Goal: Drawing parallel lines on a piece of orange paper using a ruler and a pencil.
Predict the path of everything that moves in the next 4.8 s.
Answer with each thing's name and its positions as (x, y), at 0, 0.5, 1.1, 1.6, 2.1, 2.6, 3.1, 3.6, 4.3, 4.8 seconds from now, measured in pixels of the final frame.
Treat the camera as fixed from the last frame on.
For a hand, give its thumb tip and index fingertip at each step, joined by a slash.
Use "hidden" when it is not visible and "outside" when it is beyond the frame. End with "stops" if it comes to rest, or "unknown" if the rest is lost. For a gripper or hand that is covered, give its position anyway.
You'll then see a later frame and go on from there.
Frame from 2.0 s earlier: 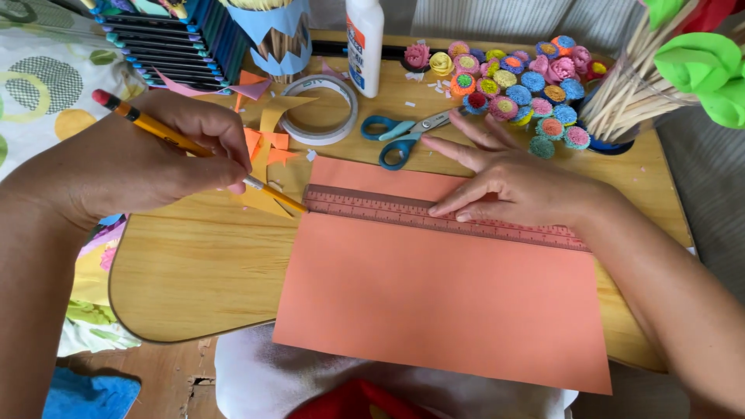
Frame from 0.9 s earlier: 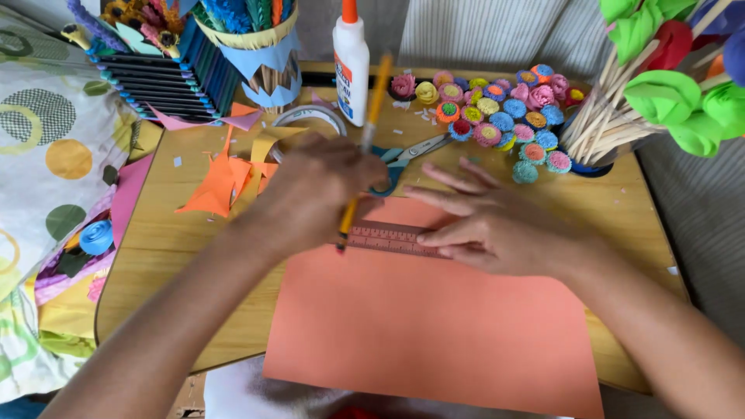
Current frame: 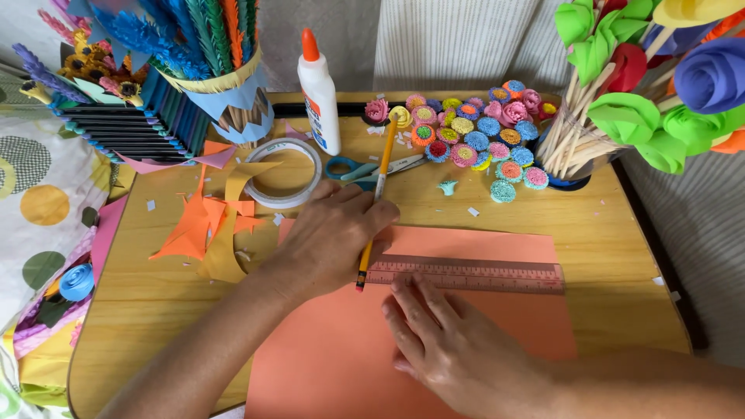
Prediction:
yellow pencil: (377, 203) (391, 181) (300, 167) (360, 163) (359, 157) (344, 133) (173, 207) (180, 217) (323, 176) (340, 212)
transparent ruler: (421, 272) (421, 254) (418, 236) (411, 249) (418, 250) (418, 248) (419, 234) (421, 231) (431, 239) (428, 241)
orange sheet of paper: (417, 322) (420, 309) (407, 295) (399, 306) (425, 303) (425, 303) (425, 303) (425, 303) (425, 280) (421, 283)
blue-handled scissors: (375, 172) (375, 172) (375, 172) (375, 172) (378, 167) (353, 149) (235, 205) (233, 210) (216, 219) (216, 219)
left hand: (378, 232)/(382, 224) (369, 210)/(397, 220) (296, 199)/(306, 197) (343, 187)/(352, 192) (341, 184)/(357, 178) (324, 164)/(335, 177) (200, 244)/(194, 241) (192, 250)/(194, 249) (322, 206)/(338, 199) (371, 242)/(361, 209)
right hand: (391, 360)/(389, 302) (394, 336)/(395, 282) (395, 312)/(397, 265) (391, 332)/(387, 279) (392, 327)/(392, 281) (392, 327)/(395, 279) (393, 308)/(399, 262) (394, 302)/(401, 260) (428, 301)/(403, 265) (404, 308)/(400, 259)

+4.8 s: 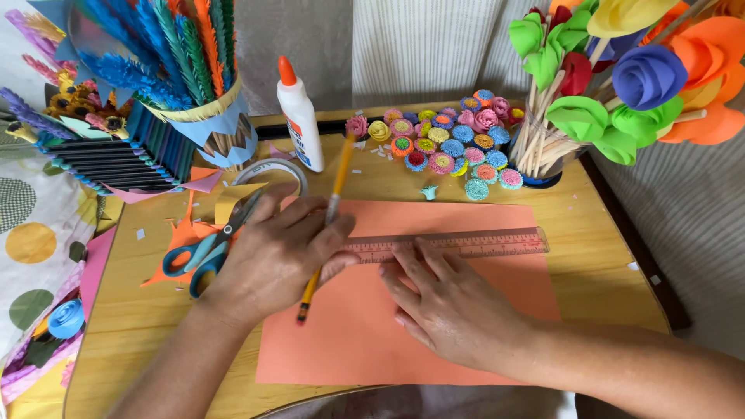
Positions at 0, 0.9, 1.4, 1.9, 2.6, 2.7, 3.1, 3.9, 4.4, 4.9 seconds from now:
yellow pencil: (327, 226) (289, 234) (278, 229) (245, 227) (247, 232) (247, 233) (245, 233) (241, 236) (243, 238) (251, 236)
transparent ruler: (413, 247) (416, 262) stops
left hand: (358, 252)/(347, 221) (283, 242)/(314, 231) (282, 234)/(308, 219) (255, 246)/(248, 233) (269, 262)/(251, 240) (270, 262)/(251, 239) (265, 255)/(249, 243) (272, 253)/(243, 253) (270, 255)/(248, 251) (263, 251)/(255, 248)
right hand: (397, 314)/(388, 266) (398, 317)/(389, 276) (406, 317)/(389, 281) (391, 342)/(382, 282) (391, 340)/(384, 281) (391, 340)/(384, 281) (389, 339)/(383, 280) (387, 332)/(392, 275) (387, 333)/(391, 276) (394, 337)/(387, 280)

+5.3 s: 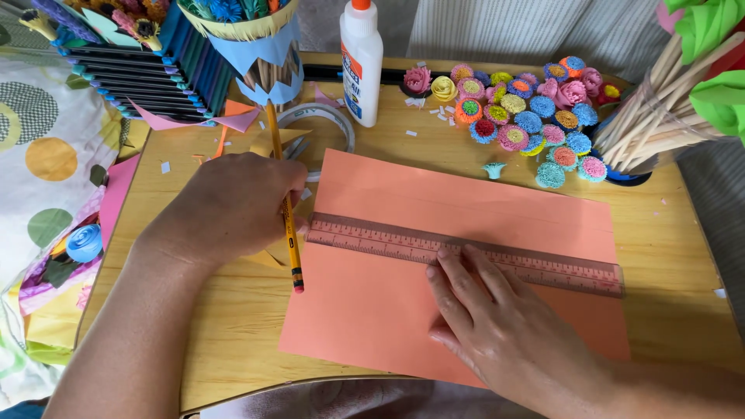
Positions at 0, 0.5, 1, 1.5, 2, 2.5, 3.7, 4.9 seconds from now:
yellow pencil: (284, 196) (284, 196) (283, 194) (284, 190) (285, 191) (281, 192) (281, 178) (579, 305)
left hand: (278, 211)/(285, 207) (284, 212)/(283, 209) (288, 213)/(283, 207) (300, 216)/(284, 201) (304, 212)/(287, 205) (301, 214)/(282, 206) (315, 205)/(286, 196) (619, 315)/(620, 310)
right hand: (430, 333)/(433, 271) (430, 334)/(433, 270) (428, 334)/(432, 271) (429, 333)/(433, 269) (427, 333)/(436, 267) (427, 331)/(441, 265) (484, 249)/(459, 263) (523, 229)/(457, 173)

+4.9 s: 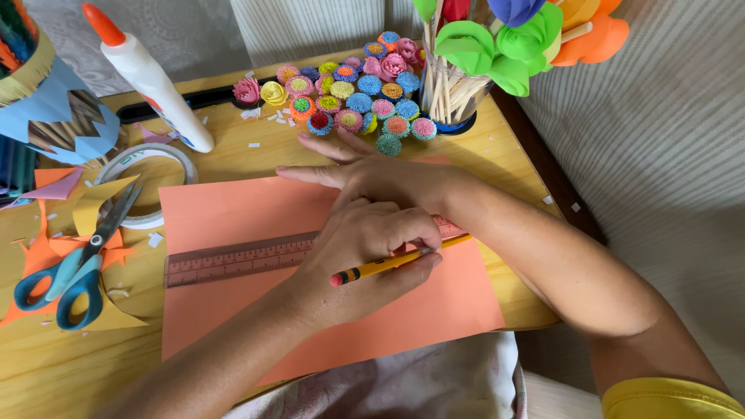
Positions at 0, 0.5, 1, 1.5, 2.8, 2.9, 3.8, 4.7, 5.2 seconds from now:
yellow pencil: (402, 258) (407, 262) (386, 255) (207, 268) (63, 230) (103, 213) (84, 186) (101, 189) (77, 253)
transparent ruler: (322, 248) (322, 250) (321, 248) (318, 245) (315, 240) (318, 244) (314, 232) (319, 255) (320, 256)
orange sheet of paper: (326, 265) (326, 265) (326, 265) (326, 265) (326, 265) (326, 265) (307, 247) (313, 240) (315, 237)
left hand: (434, 255)/(430, 251) (435, 255)/(433, 253) (412, 251)/(410, 249) (267, 269)/(258, 277) (105, 204)/(133, 211) (145, 207)/(135, 196) (108, 194)/(119, 198) (119, 197)/(127, 192) (130, 285)/(93, 259)
right hand: (370, 203)/(288, 173) (376, 203)/(287, 176) (360, 206)/(289, 175) (335, 232)/(315, 249) (323, 309)/(313, 250) (322, 316)/(309, 244) (312, 318)/(296, 267) (348, 304)/(293, 281) (354, 301)/(295, 282)

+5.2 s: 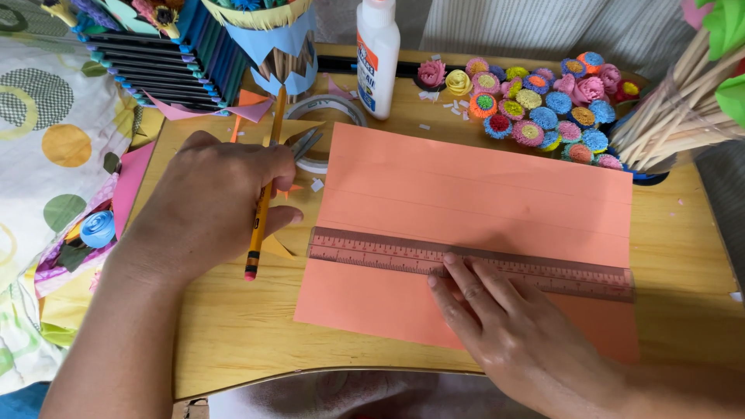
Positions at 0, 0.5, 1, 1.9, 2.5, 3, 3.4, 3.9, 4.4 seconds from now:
yellow pencil: (267, 180) (273, 191) (283, 193) stops
left hand: (291, 224)/(277, 190) (295, 235)/(282, 200) (299, 230)/(287, 204) (301, 231)/(288, 201) (301, 230)/(291, 199) (306, 231)/(290, 198) (304, 228)/(284, 201) (312, 232)/(282, 206) (309, 231)/(289, 207)
right hand: (486, 321)/(437, 280) (481, 323)/(438, 281) (478, 325)/(438, 280) (478, 326)/(439, 280) (476, 323)/(439, 280) (469, 326)/(440, 280) (467, 322)/(441, 276) (466, 325)/(442, 280) (473, 332)/(439, 283)

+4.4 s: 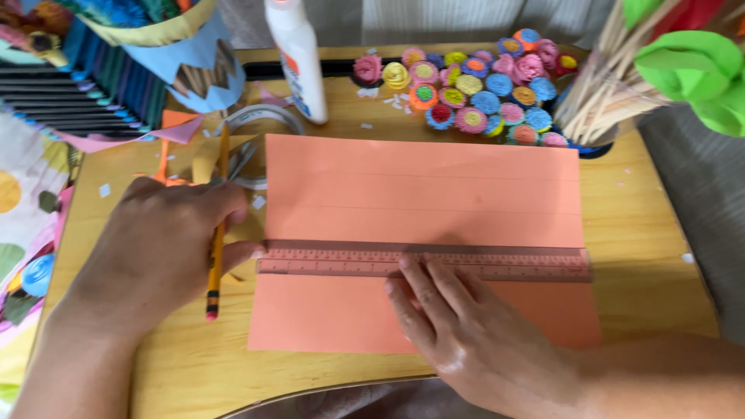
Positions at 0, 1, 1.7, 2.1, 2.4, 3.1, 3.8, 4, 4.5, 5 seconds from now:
yellow pencil: (219, 216) (216, 216) (218, 216) (217, 215) (213, 220) (206, 223) (210, 226) (214, 222) (207, 253) (496, 303)
transparent ruler: (424, 261) (420, 262) (422, 261) (421, 261) (421, 262) (418, 264) (424, 268) (423, 266) (418, 262) (409, 269)
left hand: (256, 250)/(229, 228) (248, 255)/(223, 222) (245, 253)/(225, 222) (249, 251)/(226, 223) (243, 254)/(228, 223) (251, 251)/(218, 232) (248, 254)/(222, 233) (246, 255)/(228, 227) (230, 237)/(292, 217) (523, 313)/(535, 312)
right hand: (433, 332)/(393, 287) (405, 336)/(392, 284) (407, 335)/(394, 283) (406, 336)/(393, 284) (418, 337)/(395, 283) (424, 327)/(397, 285) (434, 329)/(404, 289) (432, 294)/(409, 283) (429, 271)/(419, 281) (451, 251)/(451, 250)

